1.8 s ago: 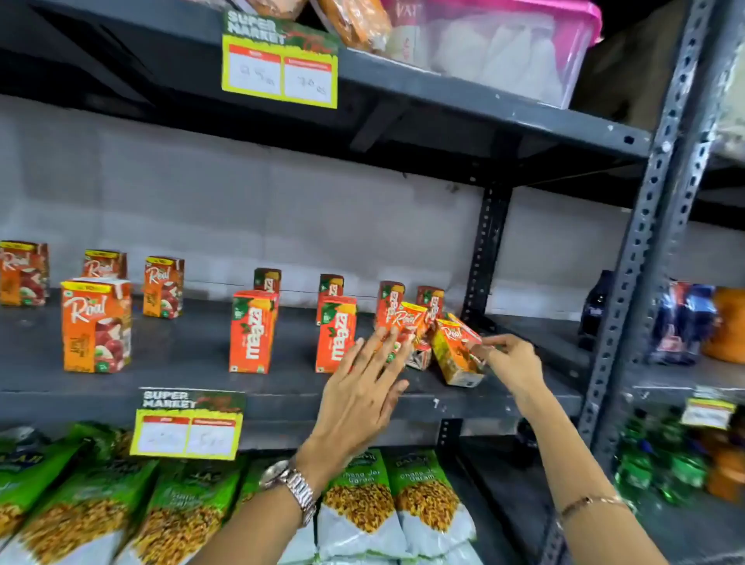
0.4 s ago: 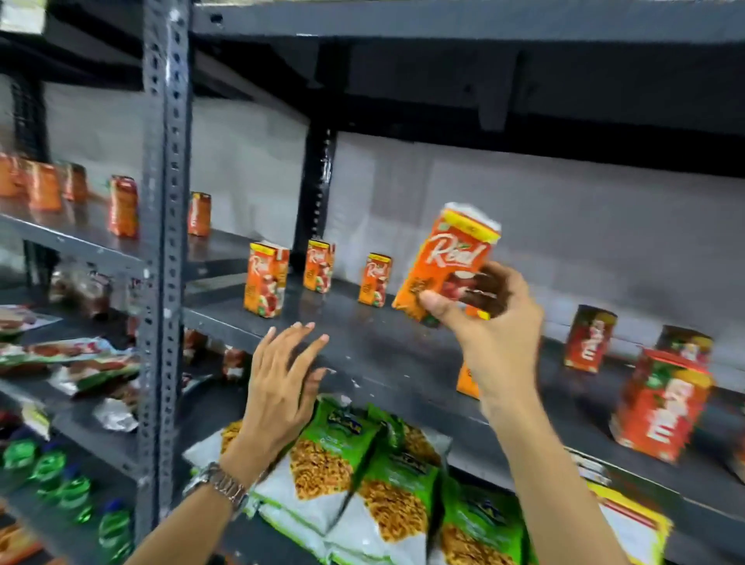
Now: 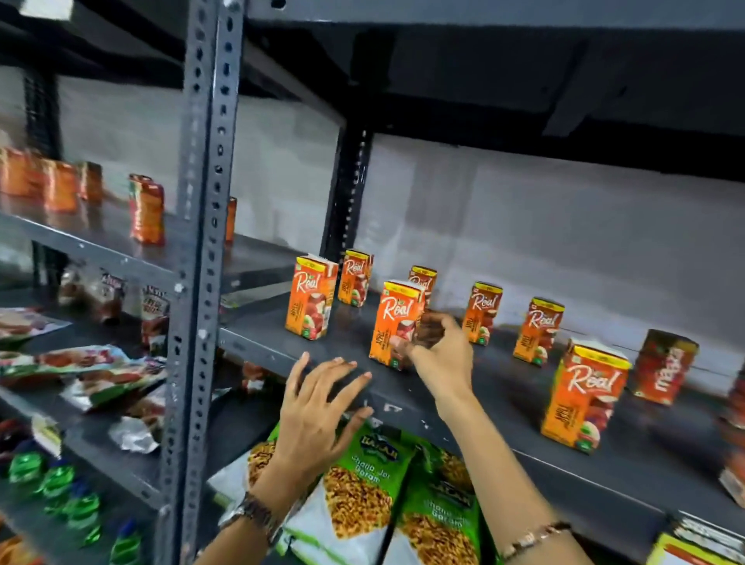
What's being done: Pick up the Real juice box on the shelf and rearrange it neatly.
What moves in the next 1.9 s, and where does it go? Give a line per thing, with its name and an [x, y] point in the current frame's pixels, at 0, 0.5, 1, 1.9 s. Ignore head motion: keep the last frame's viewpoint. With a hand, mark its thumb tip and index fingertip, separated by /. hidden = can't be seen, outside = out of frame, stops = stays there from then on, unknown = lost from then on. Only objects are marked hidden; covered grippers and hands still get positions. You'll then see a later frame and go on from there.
left hand: [367, 396]/[365, 366] [365, 394]/[364, 365] [691, 528]/[704, 490] outside
right hand: [387, 338]/[414, 318] [416, 342]/[436, 322] outside outside

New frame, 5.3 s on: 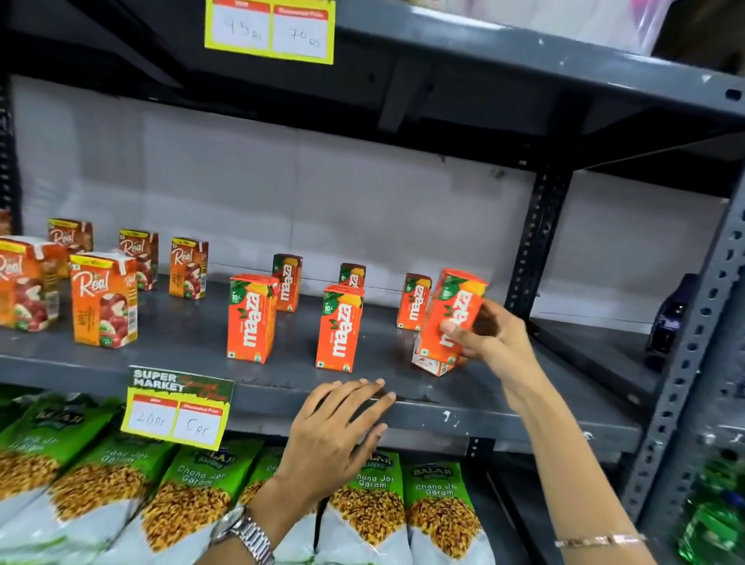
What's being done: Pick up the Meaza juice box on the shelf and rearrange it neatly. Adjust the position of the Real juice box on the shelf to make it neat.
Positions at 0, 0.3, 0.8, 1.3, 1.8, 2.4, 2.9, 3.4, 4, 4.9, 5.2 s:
orange Maaza mango juice box: [452, 316] [414, 341] [417, 341] [417, 341] [417, 341] [417, 341] [417, 341] [418, 340] [424, 340] [430, 340] [430, 340]
orange Maaza mango juice box: [432, 361] [432, 361] [432, 361] [449, 355] [478, 363] [484, 340] [478, 349] [476, 349] [491, 350] [501, 354] [501, 354]
left hand: [383, 421]/[390, 392] [381, 419]/[389, 388] [385, 420]/[390, 389] [383, 422]/[387, 391] [385, 420]/[390, 388] [384, 419]/[389, 389] [393, 419]/[393, 393] [420, 369]/[396, 329] [423, 370]/[401, 327] [408, 375]/[408, 325] [122, 316]/[98, 285]
right hand: [441, 327]/[452, 306] [403, 348]/[423, 322] [477, 333]/[484, 312] [460, 363]/[458, 344] [478, 348]/[504, 347] [479, 354]/[496, 304] [474, 379]/[491, 340] [473, 377]/[491, 343] [495, 375]/[507, 348] [537, 393]/[569, 370] [286, 428]/[274, 406]

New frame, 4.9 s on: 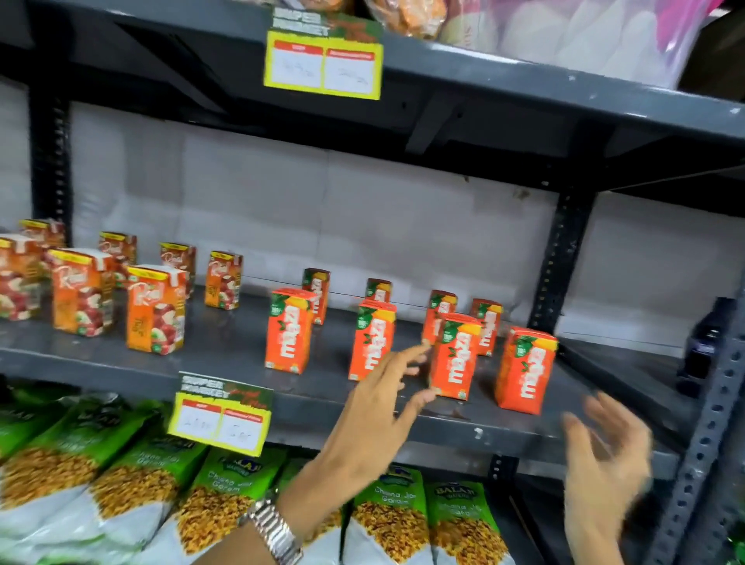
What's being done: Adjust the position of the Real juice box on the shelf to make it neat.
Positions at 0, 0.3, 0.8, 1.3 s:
orange Real apple juice box: [16, 277] [16, 277] [2, 277] outside
orange Real apple juice box: [83, 291] [83, 291] [62, 287] [88, 297]
left hand: [436, 389]/[437, 340] [175, 326]/[157, 297] outside outside
right hand: [561, 410]/[594, 389] [320, 436]/[312, 414] outside/[94, 288] [73, 320]/[98, 301]

